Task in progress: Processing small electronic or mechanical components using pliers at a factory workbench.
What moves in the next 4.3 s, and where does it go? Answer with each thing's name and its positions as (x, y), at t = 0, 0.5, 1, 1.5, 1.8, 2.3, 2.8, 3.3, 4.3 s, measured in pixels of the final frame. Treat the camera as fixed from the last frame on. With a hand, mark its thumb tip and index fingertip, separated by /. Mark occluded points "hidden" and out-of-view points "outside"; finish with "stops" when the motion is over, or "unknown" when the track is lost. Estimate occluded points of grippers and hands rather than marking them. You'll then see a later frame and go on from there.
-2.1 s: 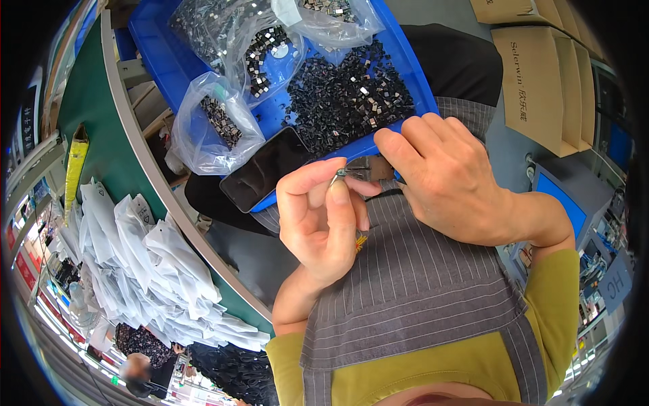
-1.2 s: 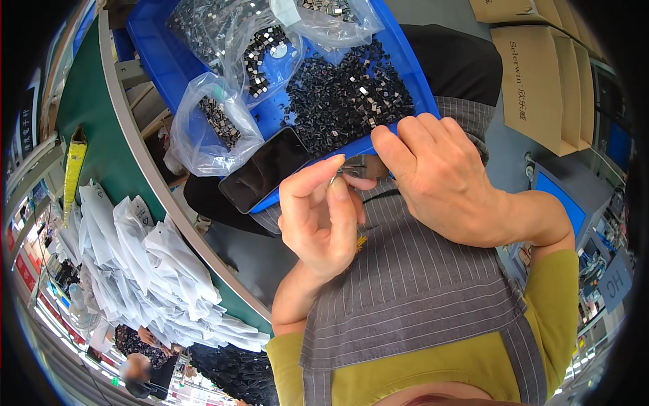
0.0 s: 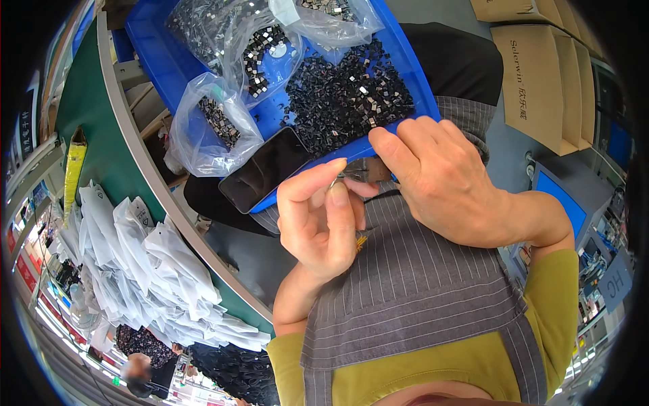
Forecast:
left hand: (335, 182)/(332, 155) (330, 184)/(335, 159) (331, 182)/(341, 156) (337, 179)/(344, 152) (337, 181)/(345, 155) (337, 182)/(350, 156) (327, 177)/(321, 144) (330, 177)/(320, 153) (332, 178)/(319, 152)
right hand: (400, 161)/(385, 143) (385, 195)/(385, 175) (419, 151)/(392, 124) (419, 152)/(394, 127) (420, 153)/(396, 128) (415, 156)/(394, 131) (415, 154)/(396, 136) (414, 153)/(399, 138) (409, 154)/(396, 140)

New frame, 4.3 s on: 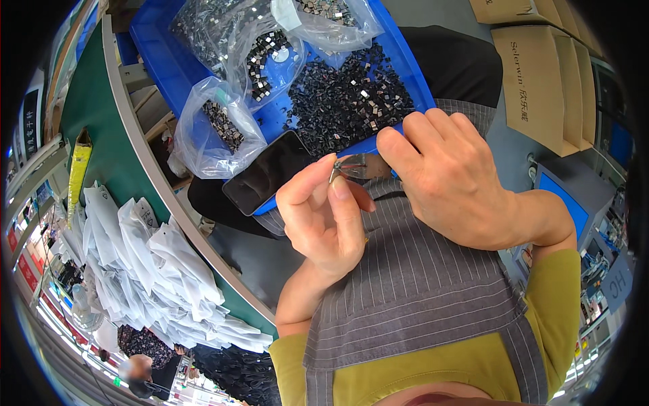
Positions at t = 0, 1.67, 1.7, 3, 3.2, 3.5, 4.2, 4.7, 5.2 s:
small metal connector: (337, 166) (343, 176) (344, 176) (346, 183) (347, 182) (343, 180) (342, 180) (339, 175) (340, 181)
left hand: (334, 179)/(321, 154) (327, 174)/(338, 155) (329, 175)/(341, 155) (333, 177)/(342, 146) (335, 175)/(340, 145) (332, 172)/(334, 143) stops
right hand: (410, 156)/(397, 142) (414, 150)/(394, 126) (416, 149)/(394, 125) (423, 156)/(402, 134) (422, 157)/(402, 132) (423, 155)/(403, 130) (418, 155)/(402, 131) (414, 150)/(405, 133) (417, 152)/(406, 137)

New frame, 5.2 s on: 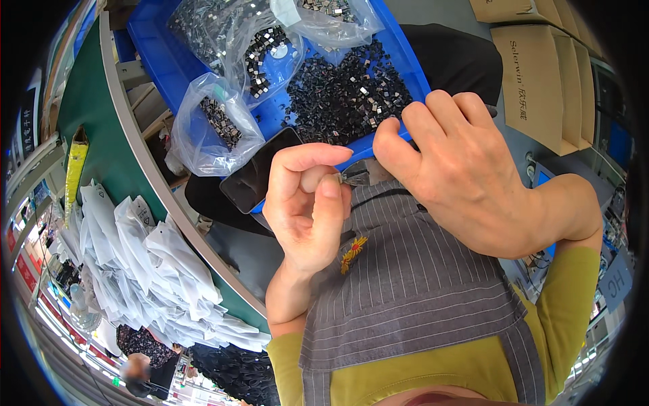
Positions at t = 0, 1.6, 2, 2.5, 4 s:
small cutting pliers: (378, 172) (380, 157) (387, 131) (382, 112) (393, 107)
small metal connector: (340, 178) (335, 165) (329, 145) (347, 131) hidden
left hand: (328, 170)/(330, 142) (318, 169)/(326, 148) (317, 146)/(314, 131) (334, 134)/(330, 125) (284, 54)/(278, 51)
right hand: (417, 149)/(406, 134) (409, 148)/(390, 131) (386, 146)/(383, 130) (364, 127)/(365, 118) (393, 109)/(380, 91)

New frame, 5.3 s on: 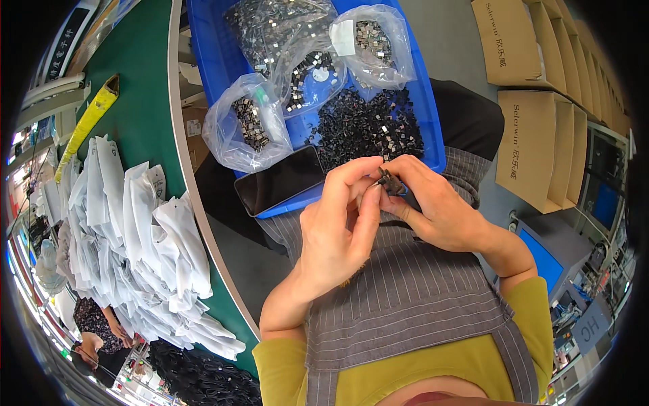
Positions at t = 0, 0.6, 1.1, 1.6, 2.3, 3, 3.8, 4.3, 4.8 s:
small cutting pliers: (396, 187) (394, 182) (388, 183) (394, 194) (390, 196) (394, 191) (398, 172) (399, 172) (406, 176)
small metal connector: (380, 181) (377, 177) (375, 173) (370, 183) (373, 183) (377, 177) (381, 168) stops
left hand: (375, 191)/(370, 155) (368, 182)/(370, 151) (371, 173)/(385, 156) (361, 178)/(360, 168) (365, 179)/(357, 171) (370, 176)/(365, 167) (373, 173)/(367, 158) (374, 173)/(378, 150) (374, 175)/(378, 154)
right hand: (384, 201)/(383, 173) (383, 198)/(386, 177) (381, 195)/(380, 180) (387, 212)/(385, 201) (386, 213)/(386, 201) (391, 210)/(391, 199) (394, 187)/(396, 170) (398, 188)/(399, 169) (429, 179)/(414, 145)

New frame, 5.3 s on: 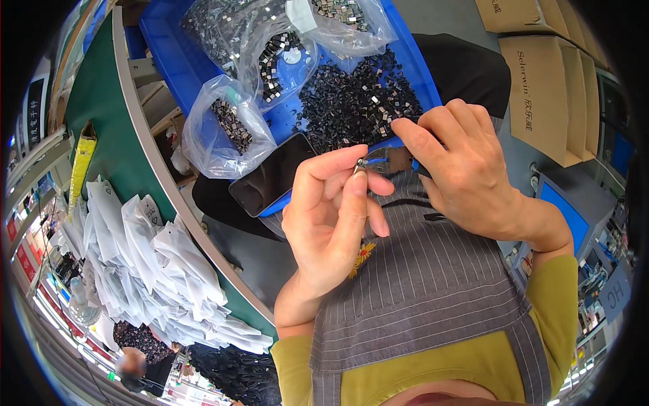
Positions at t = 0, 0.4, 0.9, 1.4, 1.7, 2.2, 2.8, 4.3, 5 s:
small cutting pliers: (400, 159) (397, 163) (395, 171) (393, 166) (393, 177) (400, 171) (414, 120) (387, 149) (399, 164)
small metal connector: hidden hidden hidden hidden hidden hidden hidden (366, 153) (377, 165)
left hand: (359, 177)/(357, 145) (358, 176)/(359, 149) (351, 175)/(358, 153) (360, 181)/(359, 148) (358, 181)/(357, 152) (355, 177)/(362, 155) (383, 126)/(382, 105) (355, 158)/(352, 151) (369, 175)/(365, 155)
right hand: (428, 156)/(404, 122) (419, 155)/(415, 149) (412, 181)/(404, 162) (417, 163)/(411, 156) (410, 186)/(404, 169) (416, 183)/(403, 158) (413, 137)/(412, 119) (392, 159)/(383, 136) (387, 181)/(369, 147)

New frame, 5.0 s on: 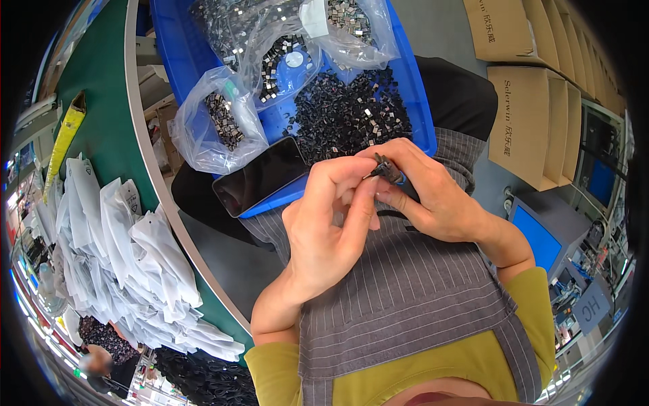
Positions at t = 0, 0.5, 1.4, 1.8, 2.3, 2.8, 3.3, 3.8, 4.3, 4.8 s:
small cutting pliers: (393, 174) (393, 173) (377, 166) (383, 179) (385, 180) (386, 178) (391, 171) (392, 177) (392, 185) (393, 182)
small metal connector: (376, 172) (375, 169) (362, 158) (363, 167) (365, 167) (366, 169) (373, 170) (381, 172) (376, 175) (372, 171)
left hand: (366, 180)/(365, 161) (366, 177)/(364, 160) (360, 161)/(371, 140) (351, 164)/(350, 153) (356, 164)/(352, 161) (363, 167)/(360, 164) (357, 165)/(361, 144) (371, 173)/(376, 141) (367, 176)/(365, 134) (370, 165)/(368, 129)
right hand: (380, 189)/(366, 155) (377, 188)/(371, 155) (371, 182)/(368, 162) (378, 199)/(375, 187) (381, 202)/(378, 183) (381, 198)/(376, 178) (382, 193)/(381, 167) (389, 198)/(372, 172) (389, 211)/(375, 188) (389, 209)/(384, 187)

